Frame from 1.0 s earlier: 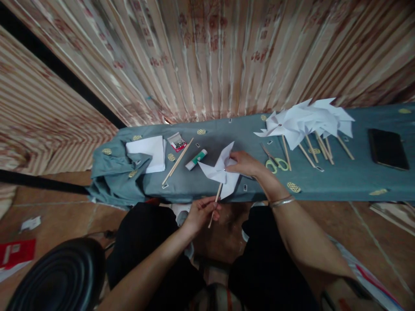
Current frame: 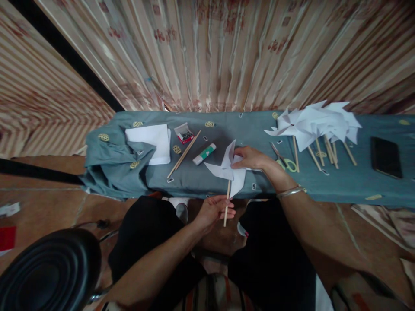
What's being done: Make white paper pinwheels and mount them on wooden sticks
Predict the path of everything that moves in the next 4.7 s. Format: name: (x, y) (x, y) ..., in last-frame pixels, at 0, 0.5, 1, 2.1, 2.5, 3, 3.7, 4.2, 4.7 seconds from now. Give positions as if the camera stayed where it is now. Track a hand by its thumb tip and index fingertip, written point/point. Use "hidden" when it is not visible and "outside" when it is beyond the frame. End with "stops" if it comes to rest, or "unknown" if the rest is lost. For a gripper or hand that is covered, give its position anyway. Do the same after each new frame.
white paper pinwheel: (230, 169) (231, 170) (231, 168) (231, 168) (232, 168) (231, 168) (233, 161) (254, 122) (261, 112)
wooden stick: (228, 198) (228, 198) (228, 196) (230, 194) (232, 194) (234, 194) (233, 192) (249, 163) (255, 150)
left hand: (234, 199)/(234, 200) (234, 199)/(234, 199) (234, 199)/(235, 205) (234, 198)/(237, 206) (237, 197)/(240, 206) (240, 197)/(243, 205) (240, 193)/(241, 200) (260, 166)/(255, 174) (265, 152)/(260, 160)
right hand: (233, 167)/(231, 162) (231, 168)/(231, 163) (232, 168)/(234, 164) (231, 168)/(232, 165) (232, 168)/(232, 164) (233, 167)/(233, 163) (240, 146)/(242, 138) (286, 139)/(283, 136) (277, 138)/(276, 136)

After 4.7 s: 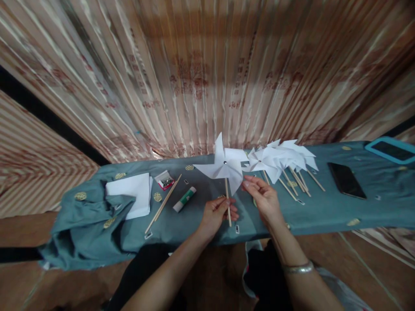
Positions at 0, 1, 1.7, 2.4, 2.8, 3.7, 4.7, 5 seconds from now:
white paper pinwheel: (225, 162) (228, 165) (225, 185) (225, 185) (225, 185) (226, 183) (228, 182) (227, 180)
wooden stick: (228, 194) (229, 202) (228, 194) (211, 188) (215, 181) (212, 182) (209, 184) (206, 185)
left hand: (234, 198)/(236, 203) (236, 200)/(237, 204) (234, 203)/(235, 207) (218, 195)/(217, 194) (215, 195)/(218, 189) (219, 195)/(218, 186) (217, 190)/(215, 185) (214, 192)/(212, 186)
right hand: (243, 183)/(245, 178) (235, 188)/(238, 183) (245, 176)/(248, 171) (246, 186)/(246, 177) (243, 185)/(245, 176) (242, 180)/(245, 174) (234, 188)/(237, 178) (228, 189)/(233, 173)

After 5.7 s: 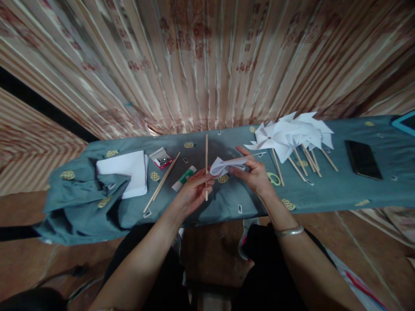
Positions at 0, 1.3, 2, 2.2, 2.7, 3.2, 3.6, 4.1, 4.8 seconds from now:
white paper pinwheel: (228, 165) (283, 186) (296, 187) (300, 187) (296, 189) (285, 185) (274, 179) (239, 204) (213, 204)
wooden stick: (207, 167) (231, 173) (241, 176) (246, 176) (243, 185) (258, 179) (228, 192) (216, 214) (215, 232)
left hand: (213, 177)/(213, 170) (227, 187)/(223, 186) (232, 192)/(227, 201) (236, 193)/(229, 205) (230, 196)/(227, 209) (230, 197)/(228, 208) (224, 196)/(229, 198) (218, 225)/(219, 223) (219, 237)/(221, 228)
right hand: (229, 169)/(230, 163) (268, 186)/(261, 179) (275, 187)/(266, 180) (276, 186)/(267, 181) (277, 188)/(268, 184) (278, 188)/(271, 189) (262, 181)/(261, 184) (234, 189)/(238, 188) (223, 195)/(223, 192)

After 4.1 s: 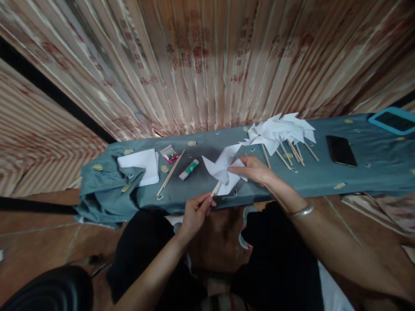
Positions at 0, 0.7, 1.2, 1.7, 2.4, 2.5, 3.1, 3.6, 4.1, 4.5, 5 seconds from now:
white paper pinwheel: (226, 169) (219, 182) (219, 183) (219, 183) (219, 181) (219, 181) (219, 181) (221, 193) (231, 190) (241, 182) (256, 181)
wooden stick: (215, 191) (214, 208) (216, 207) (216, 206) (217, 205) (217, 205) (215, 210) (206, 171) (225, 168) (224, 171) (232, 178)
left hand: (216, 197)/(217, 199) (217, 208)/(220, 206) (220, 208)/(221, 207) (219, 208)/(221, 207) (220, 206)/(223, 208) (220, 207)/(223, 208) (219, 205)/(222, 206) (204, 185)/(210, 183) (222, 180)/(225, 181) (222, 180)/(225, 182) (228, 188)/(229, 186)
right hand: (227, 171)/(232, 172) (221, 181)/(221, 180) (221, 182)/(222, 181) (220, 182)/(221, 180) (219, 182)/(224, 180) (220, 182)/(224, 180) (222, 181)/(220, 180) (233, 193)/(226, 193) (234, 188)/(231, 188) (251, 183)/(246, 180) (259, 179)/(255, 175)

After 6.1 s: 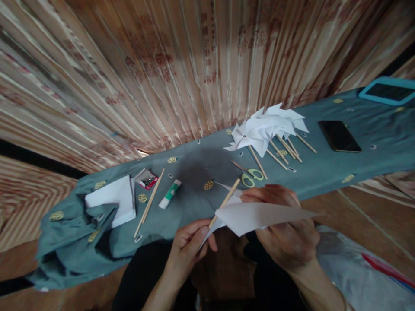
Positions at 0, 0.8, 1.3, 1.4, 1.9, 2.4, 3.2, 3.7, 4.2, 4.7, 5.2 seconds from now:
white paper pinwheel: (246, 215) (243, 213) (242, 213) (243, 214) (247, 228) (249, 229) (248, 228) (251, 241) stops
wooden stick: (221, 206) (218, 204) (218, 204) (218, 205) (221, 221) (222, 223) (221, 225) stops
left hand: (212, 227)/(218, 224) (212, 224)/(215, 248) (212, 225)/(219, 236) (212, 226)/(219, 230) (209, 239)/(221, 237) (206, 238)/(217, 237) (205, 239)/(215, 243) (203, 240)/(211, 260) (204, 239)/(211, 259) (205, 238)/(215, 250) (205, 239)/(215, 254)
right hand: (249, 203)/(240, 201) (247, 204)/(236, 201) (246, 205)/(236, 201) (245, 205)/(236, 202) (251, 219)/(245, 216) (251, 220)/(243, 219) (251, 225)/(243, 220) (249, 229)/(242, 220) (247, 231)/(240, 222) (253, 228)/(240, 220) (251, 228)/(239, 220)

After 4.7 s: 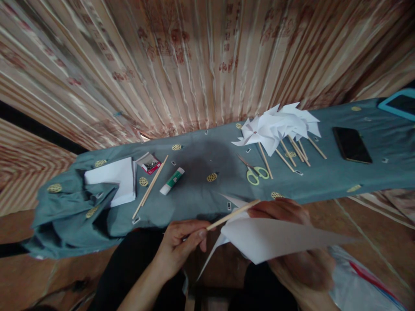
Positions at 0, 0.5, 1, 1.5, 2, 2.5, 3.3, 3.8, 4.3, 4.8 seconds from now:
white paper pinwheel: (258, 236) (257, 236) (256, 234) (256, 231) (255, 229) (256, 230) (259, 230) (259, 231) (254, 222) (245, 213)
left hand: (208, 228)/(215, 240) (208, 228)/(215, 244) (207, 228)/(216, 232) (208, 228)/(217, 235) (210, 227)/(219, 235) (209, 227)/(218, 233) (208, 229)/(215, 239) (207, 228)/(211, 247) (204, 229)/(214, 228) (204, 231)/(213, 224)
right hand: (261, 224)/(250, 214) (260, 223)/(249, 214) (260, 225)/(249, 217) (263, 220)/(250, 214) (264, 221)/(250, 215) (263, 220)/(250, 210) (263, 221)/(251, 211) (260, 225)/(250, 214) (258, 220)/(251, 211) (252, 215)/(248, 205)

